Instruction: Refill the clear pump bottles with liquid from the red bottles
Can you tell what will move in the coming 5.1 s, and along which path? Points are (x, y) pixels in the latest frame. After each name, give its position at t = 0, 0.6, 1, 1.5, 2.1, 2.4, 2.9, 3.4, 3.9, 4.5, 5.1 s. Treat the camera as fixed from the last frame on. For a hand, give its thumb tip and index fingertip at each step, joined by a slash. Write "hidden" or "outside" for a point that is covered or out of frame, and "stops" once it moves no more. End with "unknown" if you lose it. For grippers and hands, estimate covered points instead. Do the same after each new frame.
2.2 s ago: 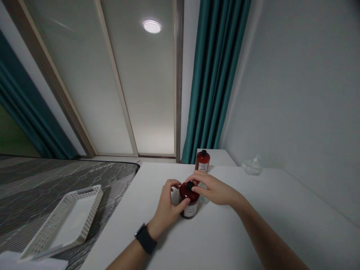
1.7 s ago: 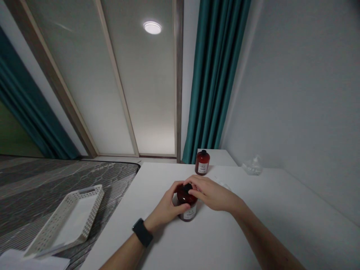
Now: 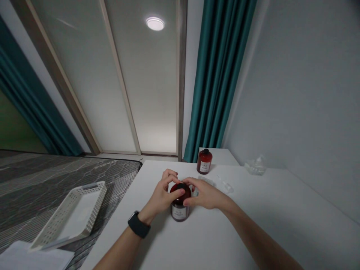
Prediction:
red bottle with black cap: (180, 202) (179, 203) (179, 203) (179, 176) (181, 171) stops
clear square bottle: (205, 183) (205, 183) (205, 183) (205, 183) (206, 192) (203, 194) (199, 200) (201, 201) (203, 201) (200, 200) (196, 200)
white pump head with tube: (227, 185) (227, 185) (227, 185) (227, 185) (227, 185) (227, 185) (227, 185) (226, 184) (225, 182) (224, 186) (220, 195)
left hand: (184, 189)/(180, 187) (182, 189)/(181, 186) (179, 190)/(179, 187) (179, 166)/(180, 163) (176, 175)/(177, 171) (189, 196)/(191, 186) (193, 203)/(192, 184) (192, 201)/(192, 185) (192, 201)/(192, 185) (193, 203)/(193, 186) (193, 204)/(193, 186)
right hand: (182, 205)/(178, 188) (187, 200)/(182, 182) (214, 186)/(209, 183) (211, 191)/(208, 182) (208, 194)/(210, 177) (206, 197)/(208, 177) (202, 204)/(200, 183) (221, 186)/(218, 181) (225, 187)/(227, 184) (221, 185)/(220, 182) (217, 193)/(214, 189)

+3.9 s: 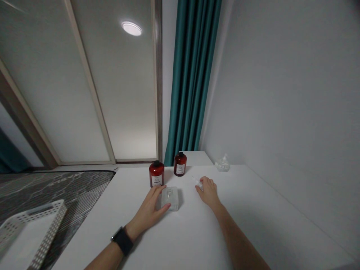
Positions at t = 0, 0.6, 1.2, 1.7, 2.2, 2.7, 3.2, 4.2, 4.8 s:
clear square bottle: (170, 198) (168, 197) (165, 198) (166, 202) (167, 205) stops
white pump head with tube: (198, 181) (195, 184) (190, 192) (182, 190) (175, 192) (173, 195) stops
left hand: (167, 203)/(167, 188) (168, 205)/(168, 188) (168, 206)/(168, 188) (169, 212)/(169, 193) (171, 216)/(170, 195) (169, 212)/(169, 188) (170, 212)/(174, 192) stops
right hand: (199, 186)/(200, 183) (193, 184)/(192, 181) (187, 191)/(184, 187) (183, 193)/(186, 181) (176, 196)/(177, 184) (175, 200)/(176, 185) (177, 202)/(174, 186) stops

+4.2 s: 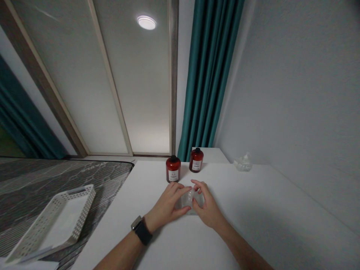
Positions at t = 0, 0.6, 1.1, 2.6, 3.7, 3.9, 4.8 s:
left hand: (189, 207)/(193, 189) (189, 207)/(193, 189) (189, 207)/(193, 190) (189, 207)/(193, 190) (187, 208)/(186, 187) (187, 208)/(186, 190) (187, 207)/(184, 192)

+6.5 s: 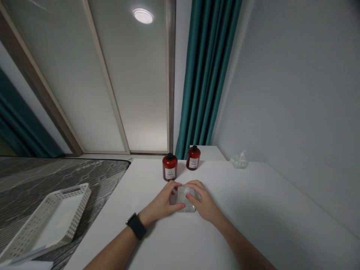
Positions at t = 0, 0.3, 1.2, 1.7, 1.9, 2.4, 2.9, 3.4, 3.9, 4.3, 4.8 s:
clear square bottle: (186, 200) (186, 199) (187, 196) (188, 195) (188, 195) (196, 190) (233, 179) (250, 169) (249, 167) stops
white pump head with tube: (187, 191) (187, 191) (188, 190) (189, 188) (190, 188) (199, 182) (236, 173) (252, 163) (251, 161) stops
left hand: (184, 205)/(184, 187) (184, 205)/(184, 188) (183, 205)/(184, 185) (185, 201)/(181, 190) (183, 197)/(183, 189) (185, 197)/(189, 183) (225, 188)/(226, 176) (233, 181)/(234, 177) (231, 167)/(231, 156) (234, 166)/(233, 153) (235, 166)/(234, 155)
right hand: (187, 194)/(183, 189) (188, 193)/(184, 190) (191, 205)/(187, 186) (188, 208)/(191, 183) (187, 204)/(191, 183) (198, 199)/(199, 181) (234, 186)/(236, 173) (249, 175)/(254, 165) (246, 173)/(254, 162) stops

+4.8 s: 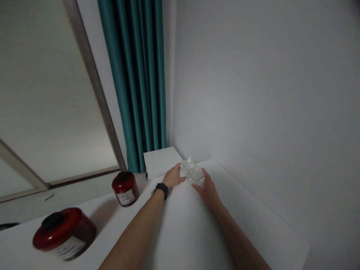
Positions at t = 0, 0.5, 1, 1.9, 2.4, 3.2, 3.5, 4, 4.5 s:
left hand: (184, 178)/(182, 165) (184, 177)/(182, 166) (185, 178)/(182, 166) (185, 178)/(183, 167) (184, 179)/(181, 164) (180, 194)/(179, 182) (176, 207)/(178, 198) (131, 257)/(142, 237) (24, 241)/(38, 215)
right hand: (195, 184)/(201, 169) (195, 184)/(199, 168) (194, 183)/(196, 166) (193, 183)/(197, 167) (192, 184)/(201, 165) (202, 189)/(209, 180) (203, 197)/(202, 194) (167, 213)/(165, 212) (131, 223)/(131, 219)

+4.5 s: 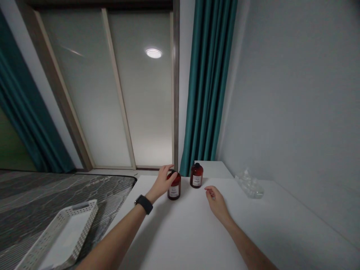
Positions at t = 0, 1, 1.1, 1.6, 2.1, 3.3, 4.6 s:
red bottle with black cap: (174, 185) (153, 180) (148, 180) (144, 180) (143, 179) (143, 173) (142, 173)
red bottle with black cap: (196, 175) (174, 179) (166, 179) (158, 179) (157, 179) (155, 173) (154, 172)
left hand: (175, 173)/(176, 166) (154, 172)/(155, 168) (149, 172)/(150, 168) (145, 178)/(136, 164) (143, 191)/(141, 182) (142, 183)/(141, 176) (143, 183)/(139, 176)
right hand: (206, 191)/(205, 190) (173, 171)/(174, 167) (164, 172)/(165, 168) (155, 181)/(162, 169) (156, 191)/(157, 177) (154, 184)/(158, 170) (155, 184)/(158, 169)

